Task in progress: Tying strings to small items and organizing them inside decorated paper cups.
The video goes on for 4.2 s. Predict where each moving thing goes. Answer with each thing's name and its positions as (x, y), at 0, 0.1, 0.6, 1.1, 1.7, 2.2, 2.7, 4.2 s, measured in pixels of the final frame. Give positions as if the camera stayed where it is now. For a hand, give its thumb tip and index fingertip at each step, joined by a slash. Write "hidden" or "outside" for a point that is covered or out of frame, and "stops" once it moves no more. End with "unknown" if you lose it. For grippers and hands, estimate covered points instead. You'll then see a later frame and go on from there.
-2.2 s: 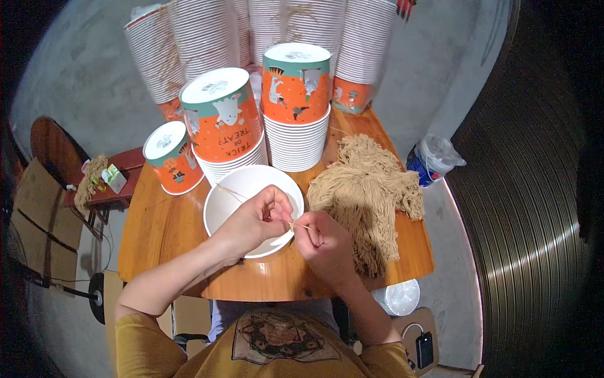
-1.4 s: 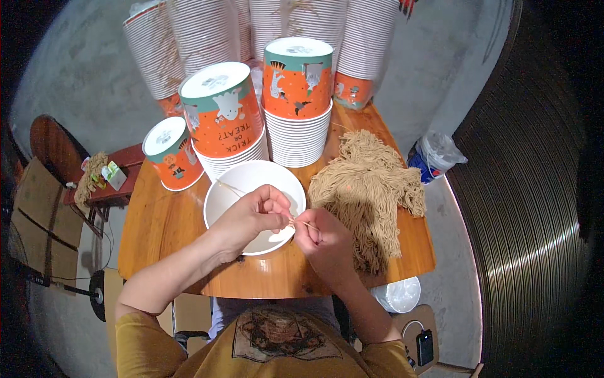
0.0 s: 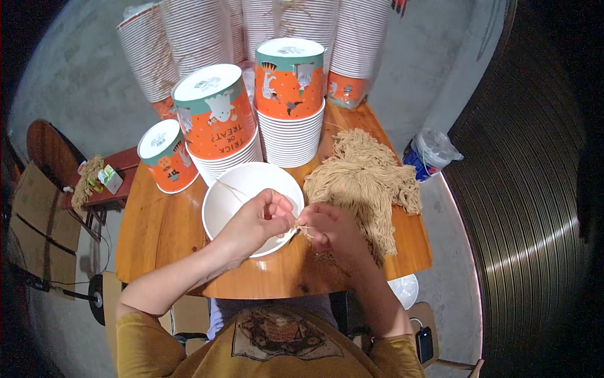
piece of tan string: (296, 225) (295, 225) (297, 224) (292, 222) (292, 231) (290, 231) (293, 230) (278, 212)
left hand: (292, 223)/(289, 211) (292, 222)/(289, 210) (294, 223)/(291, 211) (290, 230)/(290, 218) (279, 229)/(281, 225) (284, 231)/(283, 229) (285, 231)/(283, 228) (278, 244)/(269, 236)
right hand: (305, 217)/(304, 224) (304, 220)/(304, 224) (301, 228)/(303, 226) (299, 226)/(302, 220) (304, 233)/(305, 227) (295, 237)/(296, 225) (303, 236)/(306, 228) (322, 235)/(322, 224)

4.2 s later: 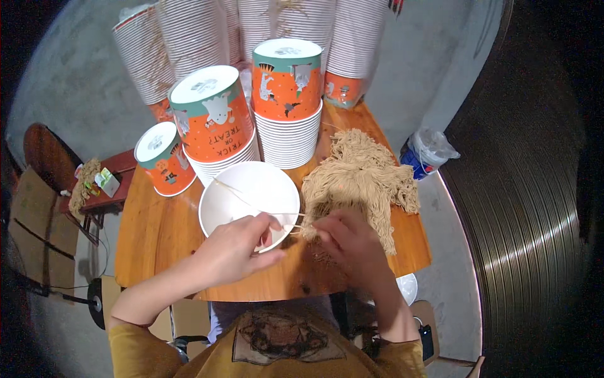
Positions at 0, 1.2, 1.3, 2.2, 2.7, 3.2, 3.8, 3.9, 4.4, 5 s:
orange Halloween paper cup: (249, 206) (260, 206) (259, 206) (151, 137) (154, 131) (168, 134) (169, 140) stops
orange Halloween paper cup: (212, 113) (212, 113) (212, 113) (212, 113) (212, 113) (212, 113) (209, 113) (207, 110) (233, 102) (237, 203)
piece of tan string: (278, 215) (269, 180) (269, 180) hidden hidden hidden hidden hidden hidden hidden
left hand: (279, 247)/(270, 239) (252, 256)/(249, 252) (250, 255)/(247, 250) (122, 189)/(113, 164) (136, 130)/(122, 119) (167, 142)/(166, 124) (226, 170)/(183, 143) (226, 171)/(183, 143) (207, 189)/(192, 146) (241, 253)/(251, 237)
right hand: (323, 237)/(323, 227) (269, 208)/(269, 202) (272, 207)/(272, 201) (178, 158)/(175, 166) (197, 205)/(196, 202) (231, 122)/(234, 99) (222, 102)/(224, 89) (221, 98)/(222, 85) (315, 140)/(326, 119) (319, 232)/(319, 226)

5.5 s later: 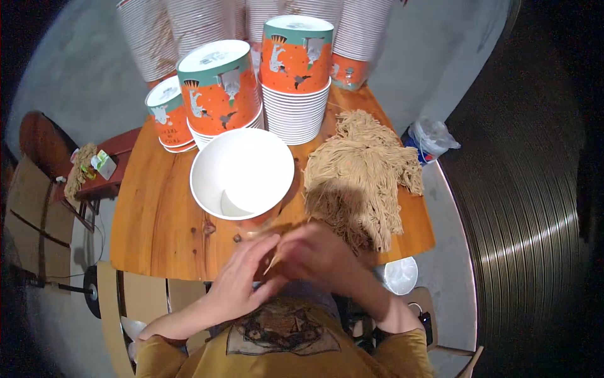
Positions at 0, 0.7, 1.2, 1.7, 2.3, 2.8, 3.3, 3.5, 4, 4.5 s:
orange Halloween paper cup: (243, 177) (243, 177) (243, 177) (247, 171) (247, 171) (247, 171) (247, 170) (246, 170) (246, 172) (219, 179)
piece of tan string: (271, 263) (265, 262) (259, 252) (292, 202) (286, 196) (284, 195) (284, 194) (282, 193) (258, 180) (250, 193)
left hand: (278, 274)/(277, 241) (255, 268)/(254, 261) (253, 257)/(250, 249) (272, 209)/(277, 184) (267, 210)/(279, 181) (272, 195)/(277, 178) (271, 192)/(279, 179) (274, 190)/(279, 183) (273, 176)/(267, 177) (244, 192)/(247, 193)
right hand: (290, 255)/(291, 250) (271, 263)/(276, 260) (263, 259)/(264, 251) (295, 207)/(300, 206) (287, 204)/(295, 200) (287, 201)/(295, 197) (288, 199)/(295, 197) (286, 197)/(293, 196) (293, 192)/(295, 183) (253, 202)/(250, 200)

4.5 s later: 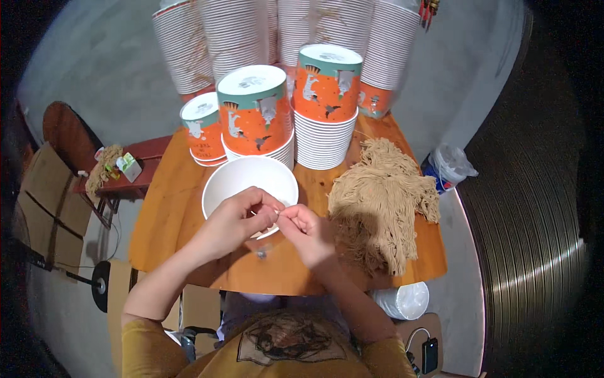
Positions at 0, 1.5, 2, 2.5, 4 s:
orange Halloween paper cup: (250, 198) (247, 202) (256, 198) (263, 200) (268, 196)
piece of tan string: (277, 213) (285, 207) (301, 205) (284, 221) (304, 216)
left hand: (272, 211)/(275, 212) (285, 215)/(285, 217) (297, 210)/(296, 214) (302, 212)/(304, 211) (295, 221)/(292, 214)
right hand: (279, 221)/(276, 219) (286, 193)/(280, 191) (315, 201)/(312, 200) (294, 225)/(300, 224) (305, 221)/(312, 217)

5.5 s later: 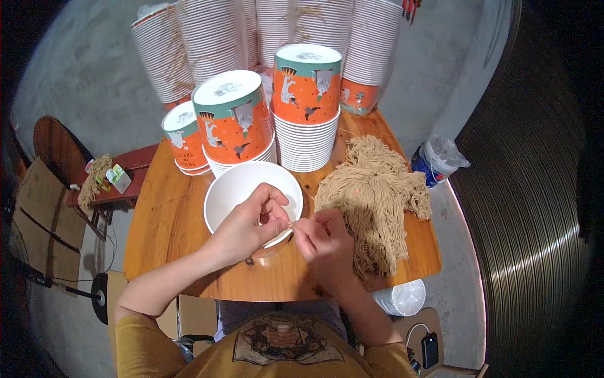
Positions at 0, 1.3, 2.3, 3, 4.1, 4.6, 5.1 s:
orange Halloween paper cup: (253, 206) (253, 207) (257, 207) (259, 206) (265, 199) (270, 192) (273, 203)
piece of tan string: (291, 225) (294, 227) (291, 233) (292, 233) (298, 242) (282, 234) (302, 237)
left hand: (283, 223)/(282, 206) (283, 222)/(281, 208) (285, 231)/(287, 215) (282, 230)/(283, 225) (285, 229)/(284, 220) (272, 223)/(273, 215) (281, 246)/(283, 231)
right hand: (301, 227)/(302, 224) (298, 219)/(297, 227) (297, 229)/(303, 226) (300, 237)/(304, 235) (297, 246)/(302, 237) (289, 242)/(294, 238) (314, 246)/(317, 239)

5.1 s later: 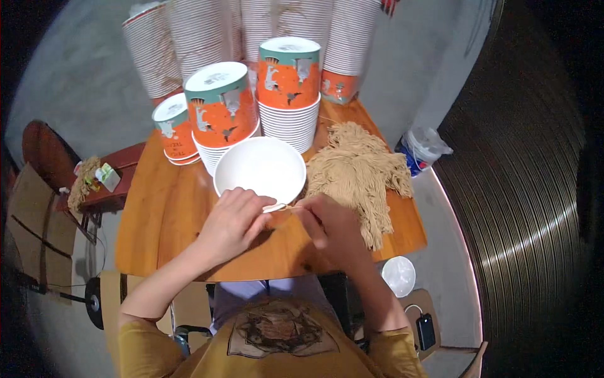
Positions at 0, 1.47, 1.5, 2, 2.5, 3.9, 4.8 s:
orange Halloween paper cup: (260, 178) (267, 192) (266, 191) (265, 192) (269, 192) (273, 196) (275, 198)
piece of tan string: (288, 207) (267, 200) (266, 200) (268, 205) (263, 223) (272, 226) (258, 213)
left hand: (268, 219)/(269, 203) (270, 222)/(259, 218) (269, 220)/(259, 218) (261, 234)/(258, 231) (261, 240)/(261, 233) (259, 244)/(257, 226) (253, 246)/(255, 238)
right hand: (299, 215)/(302, 209) (274, 190)/(281, 192) (274, 190)/(281, 192) (277, 187)/(280, 194) (277, 226)/(273, 217) (277, 214)/(279, 221) (264, 208)/(269, 208)

